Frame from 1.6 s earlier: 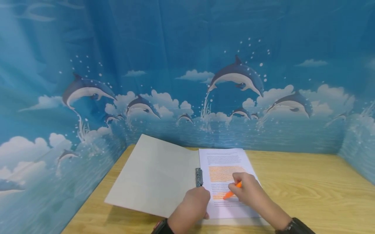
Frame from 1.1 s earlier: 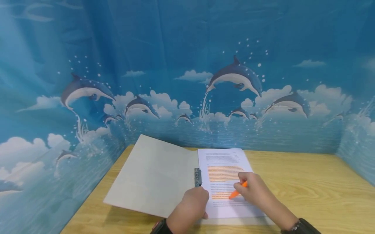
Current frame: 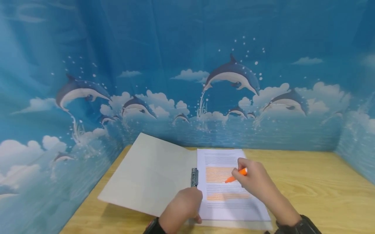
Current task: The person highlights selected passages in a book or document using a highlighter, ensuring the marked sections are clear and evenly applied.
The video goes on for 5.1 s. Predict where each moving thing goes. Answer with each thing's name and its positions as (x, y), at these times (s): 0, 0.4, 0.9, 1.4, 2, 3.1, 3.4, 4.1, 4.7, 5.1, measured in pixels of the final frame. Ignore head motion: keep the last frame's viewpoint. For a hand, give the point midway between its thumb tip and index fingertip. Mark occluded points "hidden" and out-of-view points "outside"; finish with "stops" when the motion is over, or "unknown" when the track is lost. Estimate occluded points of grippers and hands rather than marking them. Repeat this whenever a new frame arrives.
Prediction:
orange highlighter: (236, 175) (242, 171) (242, 172) (244, 171) (257, 167) (261, 167) (262, 166) (300, 155) stops
left hand: (198, 215) (201, 213) (201, 211) (203, 211) (205, 211) (204, 214) (208, 213) (266, 221) (265, 215) (259, 194)
right hand: (238, 173) (242, 170) (242, 170) (243, 170) (254, 166) (259, 165) (259, 164) (297, 153) stops

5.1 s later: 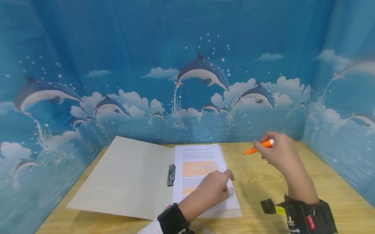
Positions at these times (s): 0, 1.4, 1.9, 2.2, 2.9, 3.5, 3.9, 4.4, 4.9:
orange highlighter: (259, 148) (257, 149) (256, 149) (254, 150) (251, 151) (249, 152) (249, 152) (247, 153) (242, 154)
beige folder with printed pages: (182, 177) hidden (181, 177) (180, 178) (179, 178) (183, 178) (180, 178) (186, 181) (191, 184)
right hand: (258, 146) (256, 147) (254, 148) (253, 149) (250, 150) (248, 151) (248, 150) (246, 151) (240, 153)

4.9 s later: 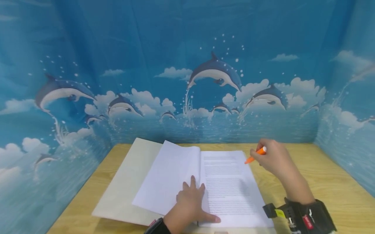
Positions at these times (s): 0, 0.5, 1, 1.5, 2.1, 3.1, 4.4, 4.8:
orange highlighter: (255, 155) (242, 159) (217, 184) (210, 155) (208, 156) (215, 157) (243, 155) (234, 152)
right hand: (253, 154) (237, 160) (218, 180) (211, 152) (208, 153) (215, 152) (242, 152) (232, 150)

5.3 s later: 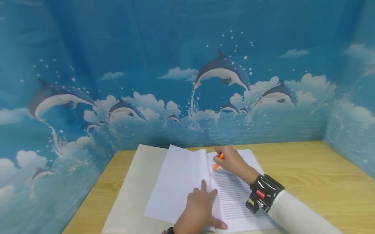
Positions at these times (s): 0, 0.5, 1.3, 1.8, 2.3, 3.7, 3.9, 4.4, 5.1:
orange highlighter: (219, 162) (222, 162) (240, 161) (255, 159) (235, 160) (237, 160) (242, 160) (257, 159) (226, 162)
right hand: (218, 158) (221, 158) (239, 157) (254, 155) (236, 156) (236, 157) (242, 156) (256, 156) (225, 159)

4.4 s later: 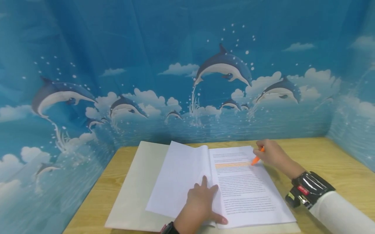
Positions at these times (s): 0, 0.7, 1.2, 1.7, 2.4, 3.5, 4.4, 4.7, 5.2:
orange highlighter: (258, 156) (226, 159) (220, 161) (226, 159) (237, 159) (256, 158) (219, 161) stops
right hand: (257, 153) (226, 156) (220, 157) (225, 156) (236, 155) (255, 154) (219, 159) stops

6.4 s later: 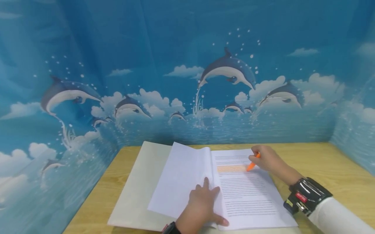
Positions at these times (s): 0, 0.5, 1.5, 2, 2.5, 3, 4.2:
orange highlighter: (254, 162) (263, 162) (221, 165) (223, 166) (230, 164) (240, 164) (261, 163)
right hand: (253, 158) (262, 158) (220, 162) (223, 161) (230, 161) (240, 160) (260, 159)

